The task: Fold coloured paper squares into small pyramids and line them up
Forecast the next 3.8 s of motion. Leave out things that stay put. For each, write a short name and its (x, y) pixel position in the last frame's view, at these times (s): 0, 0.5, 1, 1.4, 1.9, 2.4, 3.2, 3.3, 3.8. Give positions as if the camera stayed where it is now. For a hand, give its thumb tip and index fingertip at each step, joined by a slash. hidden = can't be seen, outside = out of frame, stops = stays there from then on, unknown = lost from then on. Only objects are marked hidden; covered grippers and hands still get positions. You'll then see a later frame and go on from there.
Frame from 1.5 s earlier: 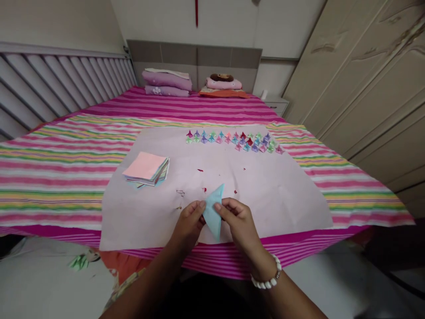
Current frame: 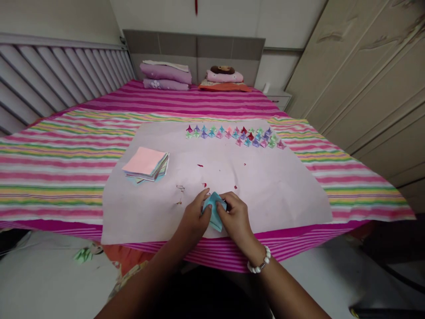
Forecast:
light blue folded paper: (214, 209) (212, 208) (213, 199) (213, 197) (216, 194) (217, 195) (213, 199) stops
left hand: (213, 206)/(211, 190) (209, 203)/(214, 199) (207, 195)/(214, 201) (212, 200)/(209, 204) (210, 200)/(208, 187) (211, 201)/(214, 190) (210, 204)/(214, 200) (209, 204)/(214, 203) (206, 207)/(214, 199)
right hand: (220, 203)/(212, 201) (219, 203)/(216, 200) (218, 200)/(221, 202) (215, 204)/(219, 206) stops

